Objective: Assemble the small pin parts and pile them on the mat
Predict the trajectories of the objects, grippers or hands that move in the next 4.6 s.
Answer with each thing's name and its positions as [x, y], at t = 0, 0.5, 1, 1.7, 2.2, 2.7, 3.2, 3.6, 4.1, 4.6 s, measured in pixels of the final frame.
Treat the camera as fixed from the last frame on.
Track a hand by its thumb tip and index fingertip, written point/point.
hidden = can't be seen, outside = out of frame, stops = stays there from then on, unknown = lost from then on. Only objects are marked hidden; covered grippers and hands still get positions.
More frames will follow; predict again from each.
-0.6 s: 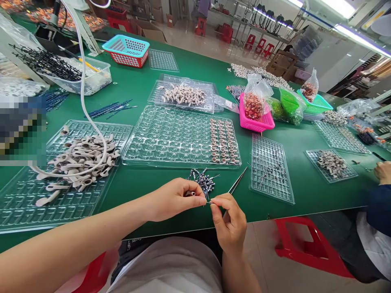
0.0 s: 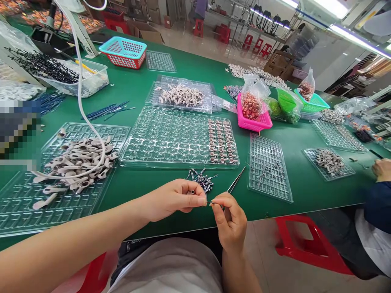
beige earbud shell: [192, 193] [194, 194] [194, 187] [202, 191] [202, 191] [203, 194] [203, 197] [204, 198] [206, 201] [207, 203]
small dark wired pin part: [210, 203] [210, 205] [216, 198] [214, 194] [212, 195] [209, 198] [207, 198] hidden hidden hidden
left hand: [210, 202]/[200, 206] [210, 204]/[201, 207] [199, 191]/[203, 193] [203, 195]/[210, 189] [202, 195]/[209, 189] [199, 194]/[205, 193] [201, 197]/[208, 196] [202, 198]/[209, 197] [204, 199]/[211, 200] [206, 202]/[215, 204]
right hand: [216, 206]/[213, 205] [216, 207]/[213, 206] [221, 204]/[217, 203] [219, 204]/[217, 203] [217, 203]/[214, 204] [212, 203]/[210, 205] [211, 203]/[207, 202] [211, 204]/[208, 198] [212, 206]/[209, 203] [211, 208]/[210, 205]

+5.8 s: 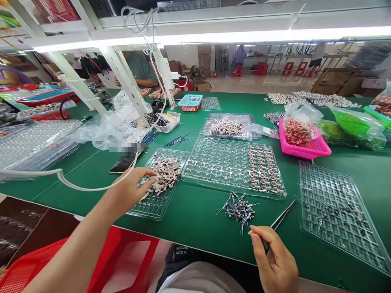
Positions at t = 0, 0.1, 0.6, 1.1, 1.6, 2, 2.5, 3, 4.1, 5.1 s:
beige earbud shell: hidden hidden hidden hidden hidden [249, 179] [238, 207] [236, 205] [231, 212] [232, 214]
left hand: [158, 179]/[157, 175] [151, 180]/[150, 175] [235, 160]/[236, 159] [261, 172]/[255, 170] [258, 187]/[251, 189] [257, 187]/[252, 188] [241, 207]/[241, 210] [241, 201]/[235, 213] [243, 216]/[241, 224] [246, 222]/[236, 228]
right hand: [255, 238]/[252, 232] [254, 238]/[250, 231] [254, 238]/[251, 234] [256, 240]/[253, 235] [256, 242]/[252, 237] [263, 243]/[258, 238] [259, 222]/[253, 216] [256, 226]/[252, 227] [254, 230]/[249, 222] [253, 234]/[251, 235]

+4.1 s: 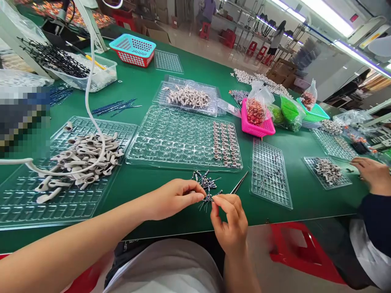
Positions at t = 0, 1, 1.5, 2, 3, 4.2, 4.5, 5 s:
beige earbud shell: [194, 193] [195, 196] [197, 197] [198, 191] [206, 192] [208, 196] [208, 197] [208, 200]
small dark wired pin part: [209, 199] [210, 204] [213, 205] [218, 203] [217, 198] [213, 201] stops
left hand: [207, 195]/[204, 202] [210, 201]/[200, 208] [213, 201]/[203, 208] [210, 193]/[202, 197] [210, 190]/[206, 194] [208, 195]/[208, 198] [207, 195]/[208, 197] [208, 198]/[210, 200]
right hand: [216, 205]/[213, 200] [215, 208]/[214, 210] [217, 208]/[216, 212] [222, 206]/[219, 208] [223, 206]/[221, 205] [217, 206]/[216, 208] [217, 206]/[217, 209] [215, 207]/[214, 211]

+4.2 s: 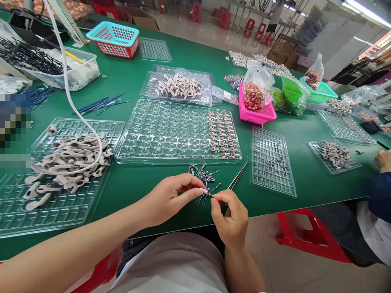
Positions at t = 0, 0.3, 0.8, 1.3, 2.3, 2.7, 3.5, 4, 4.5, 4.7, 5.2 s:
beige earbud shell: [203, 191] [204, 191] [204, 195] [205, 197] [207, 200] [206, 199] hidden hidden hidden hidden hidden
beige earbud shell: hidden hidden hidden hidden hidden hidden hidden hidden [208, 148] [204, 178] [200, 181]
left hand: [203, 190]/[204, 192] [202, 189]/[204, 191] [203, 192]/[206, 195] [203, 194]/[207, 198] [204, 199]/[209, 200] [205, 198]/[210, 200] [125, 174]/[131, 163] [216, 151]/[211, 152] [214, 152]/[210, 155] [209, 176]/[203, 178] [202, 178]/[200, 188]
right hand: [214, 200]/[213, 203] [214, 200]/[214, 204] [212, 201]/[212, 206] [211, 202]/[208, 200] [212, 204]/[210, 202] [212, 203]/[210, 201] [213, 205]/[209, 202] [215, 206]/[211, 203] [226, 205]/[223, 202] [232, 197]/[229, 193] [225, 189]/[220, 191]

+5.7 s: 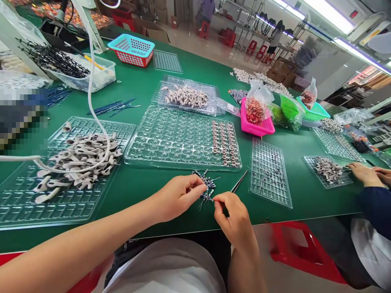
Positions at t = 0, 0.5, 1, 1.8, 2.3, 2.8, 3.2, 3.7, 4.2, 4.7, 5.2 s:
beige earbud shell: [195, 187] [192, 192] [194, 194] [196, 195] [198, 194] [205, 191] [206, 192] [208, 193] [209, 196] [209, 200] [210, 201]
small dark wired pin part: [211, 199] [209, 202] [210, 202] [215, 203] [215, 201] [219, 196] [218, 196] [216, 197] [214, 199] hidden hidden
left hand: [206, 188]/[204, 196] [211, 198]/[203, 205] [211, 201]/[200, 204] [214, 203]/[205, 206] [214, 202]/[208, 203] [209, 193]/[212, 197] [212, 196]/[213, 194] [212, 196]/[211, 193] [211, 199]/[209, 197] [212, 205]/[211, 203] [212, 207]/[211, 203]
right hand: [219, 203]/[213, 203] [214, 207]/[212, 202] [215, 208]/[213, 202] [221, 207]/[219, 208] [222, 206]/[219, 207] [224, 204]/[222, 204] [224, 204]/[222, 204] [221, 204]/[219, 203] [218, 205]/[216, 205] [216, 206]/[214, 202] [216, 208]/[216, 204]

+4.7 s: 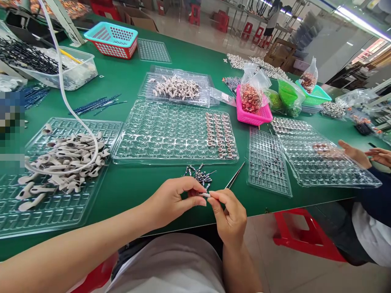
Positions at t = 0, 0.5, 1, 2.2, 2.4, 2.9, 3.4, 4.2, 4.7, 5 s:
bunch of dark wired pin parts: [199, 177] [199, 177] [199, 177] [199, 177] [202, 184] [198, 188] [200, 189] [197, 190] [198, 188] [192, 188]
left hand: [207, 200]/[206, 197] [207, 202]/[206, 198] [206, 205]/[206, 201] [189, 191]/[195, 179] [198, 194]/[207, 178] [188, 192]/[197, 185] [193, 188]/[198, 185] [192, 186]/[197, 183] [192, 185]/[198, 183] [197, 189]/[204, 177]
right hand: [212, 201]/[209, 197] [212, 203]/[211, 199] [211, 204]/[210, 201] [218, 205]/[213, 200] [234, 198]/[229, 194] [223, 190]/[217, 187] [215, 184]/[208, 183] [216, 156]/[213, 159] [211, 175]/[209, 179] [209, 187]/[203, 184]

